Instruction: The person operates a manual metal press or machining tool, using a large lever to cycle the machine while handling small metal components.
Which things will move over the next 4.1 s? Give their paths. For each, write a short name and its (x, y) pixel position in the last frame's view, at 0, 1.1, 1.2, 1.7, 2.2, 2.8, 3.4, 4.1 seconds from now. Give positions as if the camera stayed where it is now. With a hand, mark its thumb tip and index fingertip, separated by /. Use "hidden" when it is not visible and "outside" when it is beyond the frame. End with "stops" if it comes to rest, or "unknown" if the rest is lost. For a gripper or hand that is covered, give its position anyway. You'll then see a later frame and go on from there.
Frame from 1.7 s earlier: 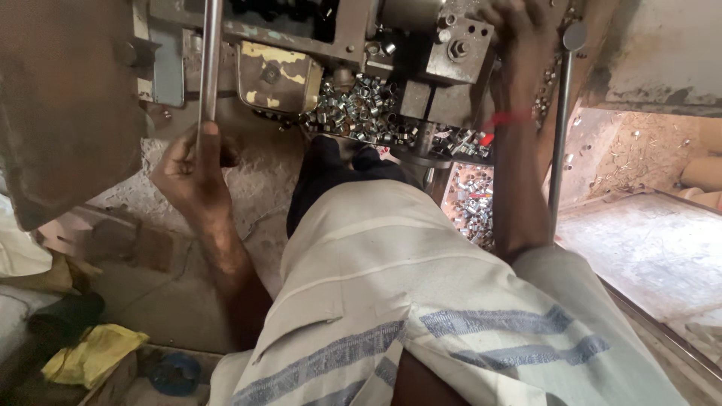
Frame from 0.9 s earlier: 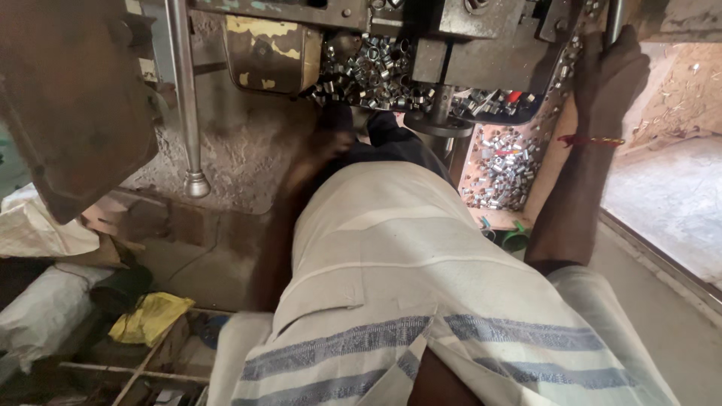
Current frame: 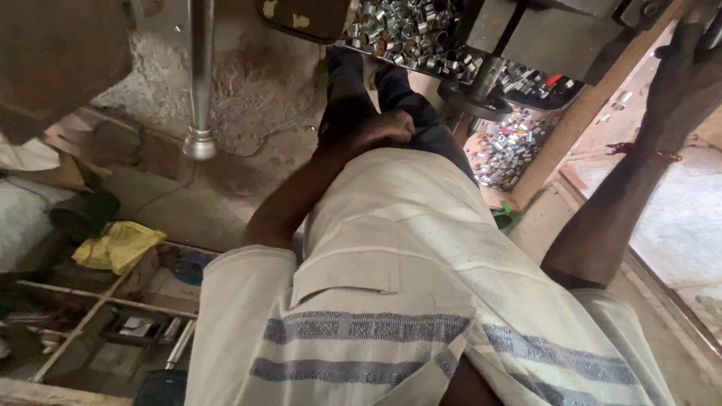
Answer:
dark tapered metal lever: (711, 34) (675, 120) (681, 116) (715, 102) outside outside (716, 69) outside
left hand: (415, 142)/(407, 144) (436, 122)/(431, 126) (441, 123)/(435, 127) (454, 116)/(449, 119) (444, 96)/(439, 100) (443, 76)/(438, 80) (444, 71)/(439, 74) (442, 68)/(437, 70)
right hand: (694, 23)/(694, 10) (672, 74)/(663, 87) (677, 70)/(669, 82) (710, 52)/(706, 64) outside outside outside/(712, 20) outside

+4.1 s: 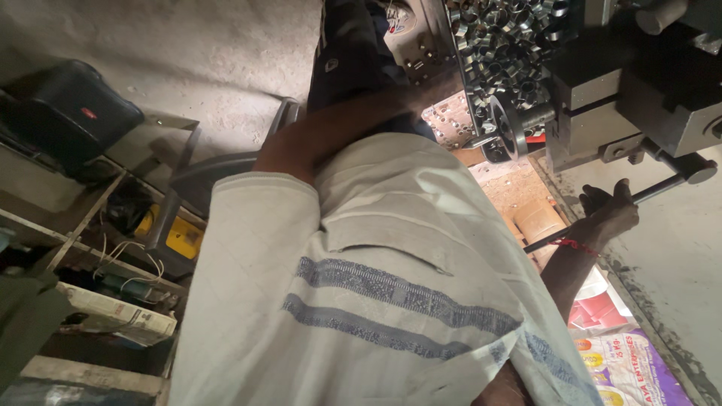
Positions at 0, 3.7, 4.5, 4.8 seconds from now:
dark tapered metal lever: (601, 214) hidden (551, 234) (549, 239)
right hand: (629, 181)/(613, 184) (521, 222)/(514, 212) (506, 235)/(484, 232) (509, 247)/(490, 238)

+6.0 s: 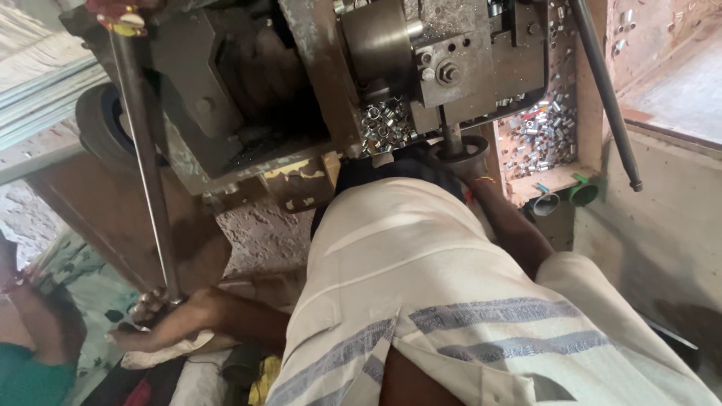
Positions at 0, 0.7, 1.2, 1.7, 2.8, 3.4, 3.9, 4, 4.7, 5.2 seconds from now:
left hand: (114, 339)/(121, 316) (114, 345)/(103, 325) (108, 343)/(107, 325) (105, 337)/(117, 319) (106, 332)/(124, 319) (112, 335)/(119, 318) (118, 324)/(111, 308) (114, 326)/(111, 308) (117, 326)/(110, 308) (113, 326)/(115, 312)
right hand: (431, 153)/(435, 134) (437, 173)/(432, 172) (433, 180)/(430, 176) (477, 164)/(476, 165) (498, 153)/(470, 163) (500, 141)/(477, 170) (474, 154)/(467, 152) (467, 168)/(459, 163) (431, 164)/(433, 158) (435, 168)/(436, 172)

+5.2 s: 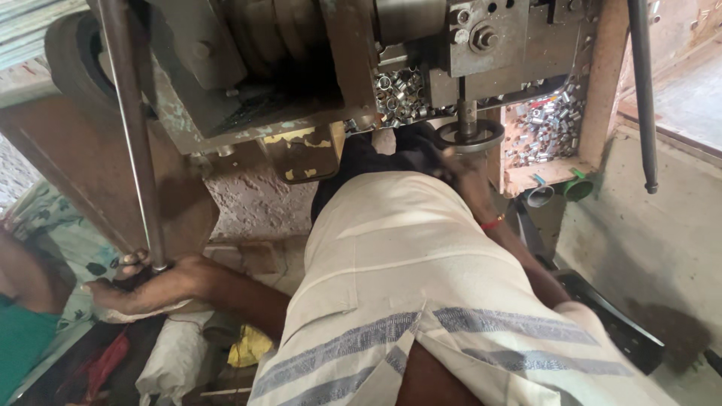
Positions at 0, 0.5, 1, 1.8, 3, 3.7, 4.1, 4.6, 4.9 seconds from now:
long shiny steel lever: (135, 124) (131, 125) (130, 129) (137, 128) (139, 130) (143, 134) (140, 138) (145, 149) (150, 153)
left hand: (94, 294)/(96, 279) (94, 295)/(99, 279) (93, 294)/(101, 278) (96, 295)/(96, 279) (101, 294)/(97, 275) (116, 299)/(113, 280) (103, 299)/(96, 282) (102, 297)/(90, 276) (109, 298)/(94, 277)
right hand: (442, 153)/(442, 157) (527, 129)/(490, 149) (442, 142)/(444, 138) (441, 155)/(441, 144) (470, 141)/(461, 143) (463, 140)/(457, 133) (469, 139)/(462, 131) (509, 125)/(479, 121) (527, 120)/(491, 132)

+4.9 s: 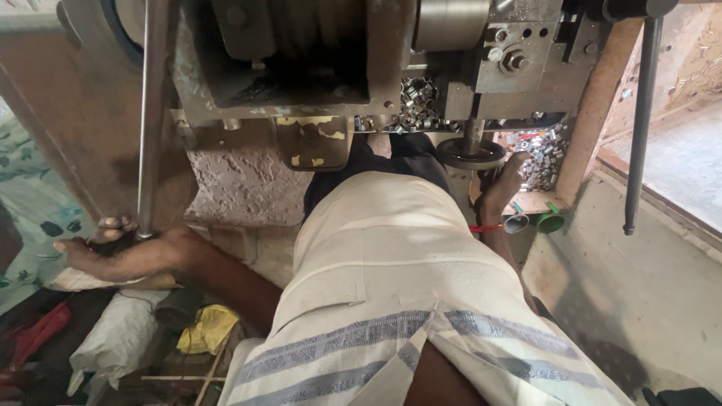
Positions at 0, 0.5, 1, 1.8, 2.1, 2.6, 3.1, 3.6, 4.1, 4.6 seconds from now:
long shiny steel lever: (151, 111) (155, 115) (171, 100) (148, 89) (146, 85) (146, 89) (155, 94) (148, 89) stops
left hand: (77, 257)/(61, 231) (89, 254)/(66, 238) (113, 253)/(86, 246) (74, 259)/(70, 236) (76, 259)/(72, 237) (77, 257)/(72, 237) (96, 259)/(88, 238) (76, 257)/(67, 235) (76, 254)/(79, 236) (78, 259)/(73, 235)
right hand: (528, 155)/(491, 160) (463, 155)/(466, 146) (468, 163)/(460, 155) (488, 162)/(483, 154) (530, 160)/(489, 165) (444, 157)/(445, 156) (457, 160)/(451, 152) (483, 169)/(476, 167) (518, 160)/(486, 158) (502, 164)/(481, 175)

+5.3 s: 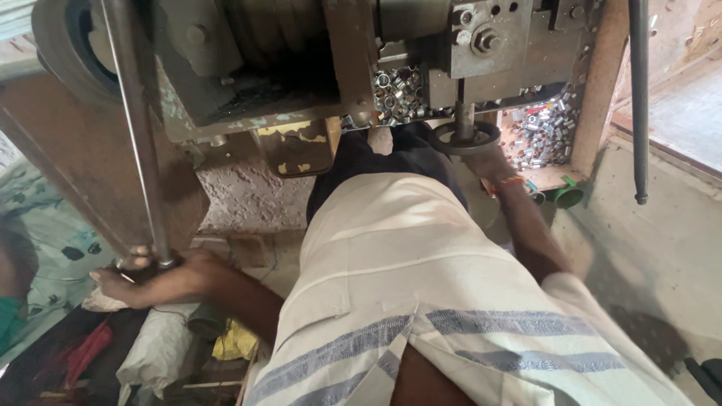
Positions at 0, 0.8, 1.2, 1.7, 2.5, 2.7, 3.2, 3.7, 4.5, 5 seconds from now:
long shiny steel lever: (140, 122) (129, 118) (129, 116) (133, 117) (137, 112) (135, 109) (137, 101) (135, 104) (137, 99) (129, 98)
left hand: (110, 290)/(97, 270) (78, 286)/(86, 264) (79, 283)/(92, 264) (87, 283)/(78, 265) (87, 285)/(84, 263) (86, 283)/(77, 260) (85, 279)/(82, 256) (81, 278)/(90, 262) (99, 280)/(98, 260) (86, 279)/(80, 262)
right hand: (452, 144)/(448, 142) (484, 142)/(468, 149) (527, 135)/(494, 155) (453, 146)/(452, 142) (456, 161)/(450, 155) (473, 152)/(465, 140) (520, 144)/(486, 145) (477, 148)/(462, 150) (451, 148)/(455, 142) (444, 158)/(444, 150)

